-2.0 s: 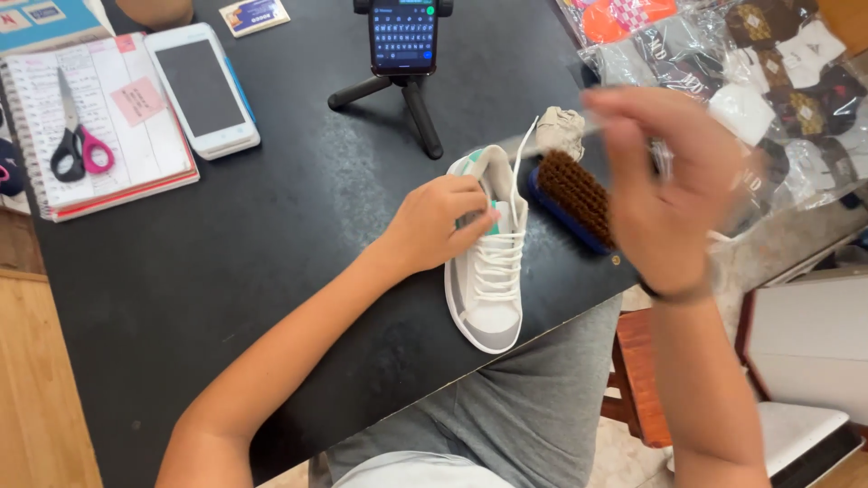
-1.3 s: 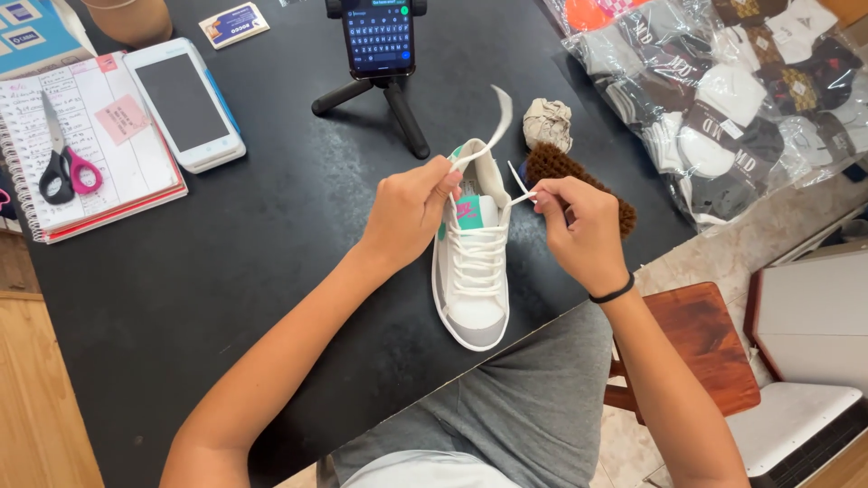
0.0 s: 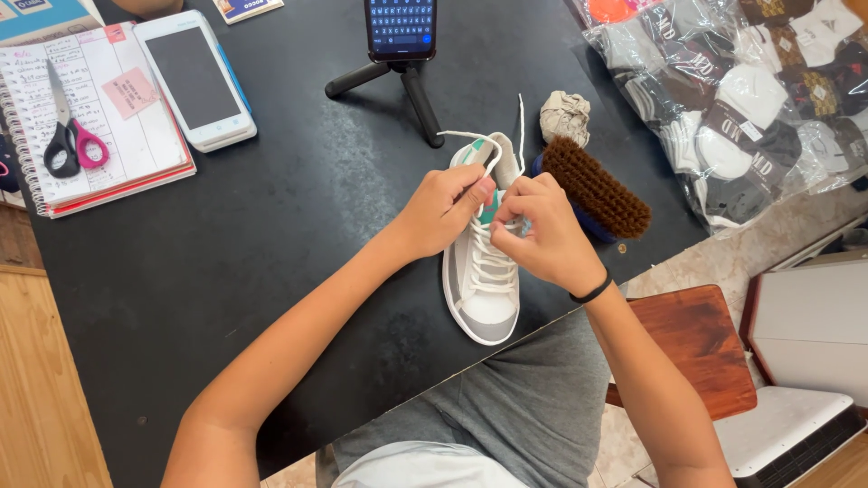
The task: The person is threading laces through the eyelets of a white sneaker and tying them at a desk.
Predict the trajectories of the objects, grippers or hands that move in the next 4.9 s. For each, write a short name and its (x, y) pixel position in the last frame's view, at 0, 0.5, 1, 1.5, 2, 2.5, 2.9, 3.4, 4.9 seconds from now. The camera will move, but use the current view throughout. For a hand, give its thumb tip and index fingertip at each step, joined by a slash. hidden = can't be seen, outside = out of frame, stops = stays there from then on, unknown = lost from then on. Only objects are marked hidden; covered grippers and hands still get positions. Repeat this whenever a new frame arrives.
white sneaker with teal accents: (481, 251) (483, 249) (492, 246) (491, 245) (497, 248) (523, 259) (523, 259) (512, 246) (497, 251)
white shoelace: (491, 255) (495, 249) (498, 246) (497, 248) (506, 253) (523, 267) (517, 253) (506, 249) (501, 263)
left hand: (490, 179)/(478, 207) (494, 181)/(479, 205) (492, 164)/(470, 188) (502, 191)/(492, 202) (497, 171)/(487, 178) (582, 194)/(580, 202) (536, 184)/(536, 164) (529, 208)/(507, 216) (526, 221)/(535, 207)
right hand: (492, 226)/(502, 235) (508, 207)/(499, 199) (532, 186)/(525, 186) (586, 183)/(570, 192) (548, 276)/(536, 276) (539, 203)/(532, 225) (581, 174)/(552, 195) (687, 199)/(669, 192) (551, 207)/(545, 208)

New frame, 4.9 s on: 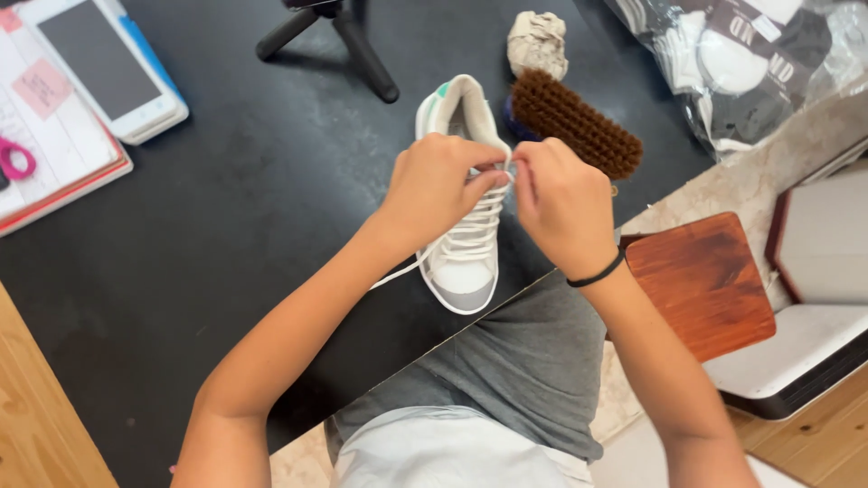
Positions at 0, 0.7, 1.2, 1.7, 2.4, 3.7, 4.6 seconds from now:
white sneaker with teal accents: (464, 217) (464, 215) (463, 211) (459, 213) (458, 220) (483, 229) (482, 235)
white shoelace: (475, 228) (483, 235) (491, 232) (487, 234) (485, 244) (494, 245) (496, 235)
left hand: (498, 177)/(508, 160) (498, 182)/(504, 170) (505, 183)/(507, 169) (503, 184)/(512, 165) (514, 186)/(488, 145) (528, 223)/(509, 160) (495, 179)/(495, 175)
right hand: (523, 158)/(518, 160) (525, 164)/(516, 163) (521, 166)/(516, 167) (520, 169)/(522, 163) (503, 175)/(510, 176) (508, 99)/(501, 104) (527, 178)/(516, 170)

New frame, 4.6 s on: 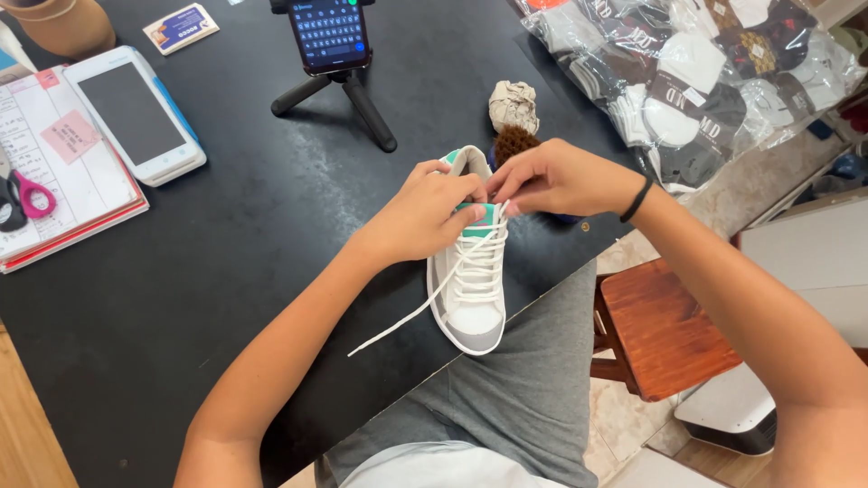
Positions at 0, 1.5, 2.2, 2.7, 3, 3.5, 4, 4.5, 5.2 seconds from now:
white sneaker with teal accents: (468, 258) (492, 245) (490, 250) (492, 247) (492, 248) (488, 249) (485, 251) (485, 252) (478, 245)
white shoelace: (479, 260) (508, 239) (510, 245) (511, 245) (514, 244) (521, 246) (520, 246) (521, 246) (506, 234)
left hand: (477, 212)/(476, 209) (443, 232)/(457, 209) (449, 242)/(435, 247) (463, 267)/(448, 270) (462, 274)/(462, 267) (462, 273)/(476, 263) (461, 282)/(473, 271) (469, 287)/(475, 274) (463, 278)/(466, 263)
right hand: (504, 210)/(494, 204) (490, 304)/(483, 293) (495, 316)/(483, 307) (482, 279)/(481, 283) (493, 276)/(488, 281) (496, 278)/(493, 286) (491, 276)/(490, 288) (495, 281)/(492, 287) (479, 262)/(508, 255)

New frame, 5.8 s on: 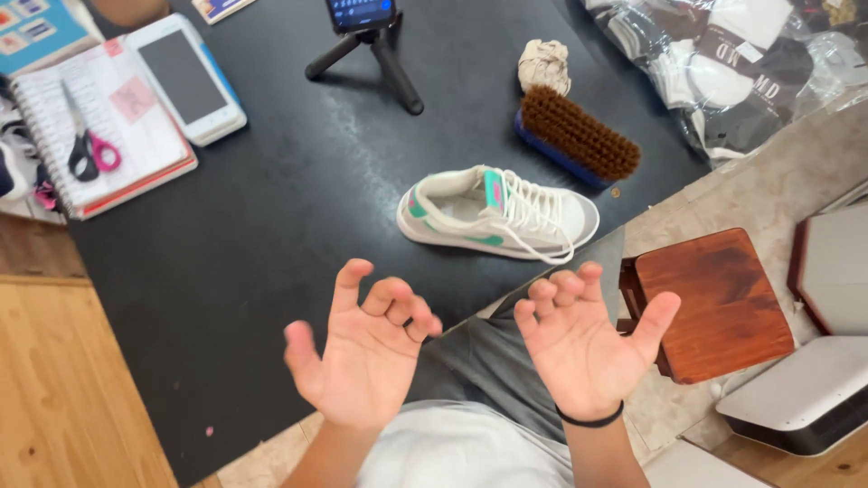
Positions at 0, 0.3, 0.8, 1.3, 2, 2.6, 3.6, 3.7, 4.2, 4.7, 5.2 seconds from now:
white sneaker with teal accents: (498, 214) (498, 214) (494, 205) (500, 207) (497, 208) (499, 213) (497, 218) (500, 210) (499, 208) (502, 209) (511, 199)
white shoelace: (532, 209) (532, 209) (527, 193) (529, 200) (519, 188) (522, 202) (513, 219) (520, 205) (520, 205) (520, 205) hidden
left hand: (294, 326)/(365, 270) (426, 323)/(419, 316) (461, 206)/(469, 193) (473, 222)/(476, 225) (398, 131)/(407, 128) (363, 220)/(349, 228) (461, 211)/(466, 215) (449, 183)/(455, 187) outside outside (501, 165)/(483, 154)
right hand: (673, 298)/(597, 275) (513, 288)/(518, 294) (498, 224)/(501, 218) (491, 234)/(491, 236) (479, 232)/(502, 216) (493, 240)/(533, 180) (480, 235)/(497, 207) (481, 228)/(499, 199) (473, 231)/(505, 204) (473, 230)/(505, 205) (475, 194)/(509, 180)

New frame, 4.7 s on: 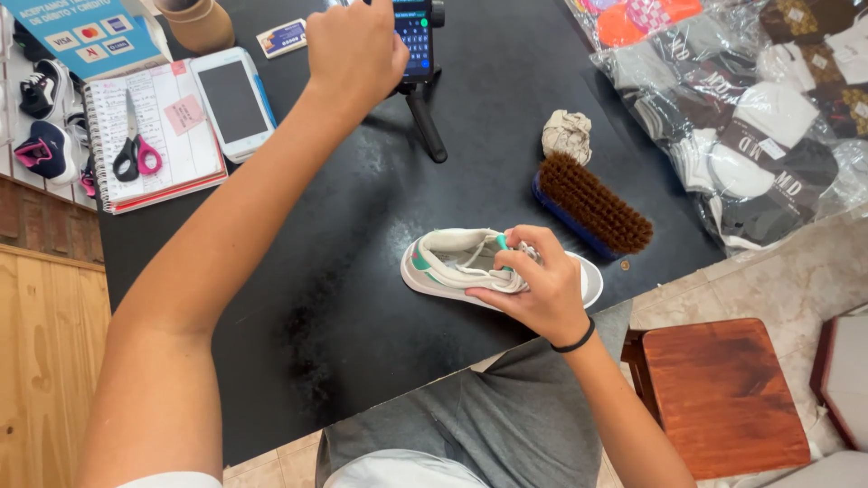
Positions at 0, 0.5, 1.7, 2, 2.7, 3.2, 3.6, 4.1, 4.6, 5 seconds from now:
white sneaker with teal accents: (500, 270) (510, 261) (478, 258) (474, 259) (473, 260) (474, 256) (462, 277) (456, 277) (436, 290) (406, 260)
white shoelace: (519, 268) hidden (490, 272) (486, 271) (492, 271) (427, 221) stops
left hand: (390, 33)/(372, 24) (497, 233)/(484, 218) (453, 220)/(454, 224) (453, 213)/(451, 215) (473, 216)/(470, 222) (488, 227)/(466, 238) (449, 247)/(456, 264) (423, 308)/(470, 293) (405, 322)/(437, 327) (373, 322)/(382, 314)
right hand: (466, 288)/(501, 269) (473, 253)/(507, 245) (451, 321)/(522, 267) (452, 323)/(516, 269) (451, 323)/(515, 268) (453, 319)/(515, 264) (484, 342)/(519, 260) (491, 322)/(522, 242) (482, 325)/(488, 246) (531, 136)/(570, 124)

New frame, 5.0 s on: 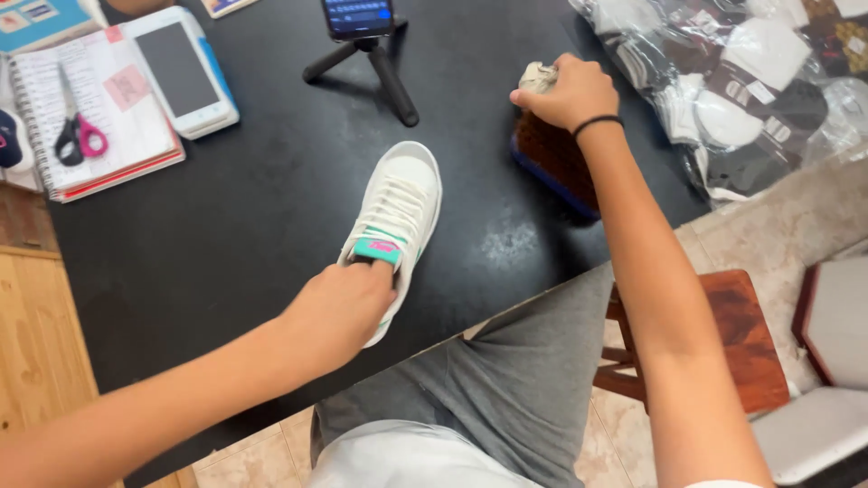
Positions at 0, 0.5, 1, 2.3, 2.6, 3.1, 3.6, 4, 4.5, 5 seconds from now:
white sneaker with teal accents: (391, 237) (416, 235) (440, 234) (442, 241) (437, 230) (428, 214) (435, 213) (436, 233) (454, 248) (479, 178)
crumpled paper ball: (540, 81) (488, 269) (472, 293) (488, 290) hidden hidden hidden hidden hidden hidden
blue shoe brush with brown bristles: (556, 163) (556, 163) (556, 163) (556, 163) (556, 163) (556, 163) (556, 163) (556, 163) (661, 189) (647, 235)
left hand: (361, 303)/(369, 294) (384, 240)/(395, 247) (447, 263)/(453, 263) (446, 268)/(449, 276) (458, 265)/(458, 271) (443, 255)/(444, 257) (444, 265)/(452, 265) (457, 244)/(452, 235) (393, 267)/(434, 197) (424, 252)/(418, 181)
right hand: (515, 96)/(555, 81) (482, 308)/(469, 222) (449, 289)/(480, 293) (487, 366)/(508, 345) (460, 349)/(470, 305) (427, 312)/(465, 292) (429, 330)/(469, 285) (569, 220)/(662, 146) (697, 188)/(724, 174) (658, 236)/(702, 208)

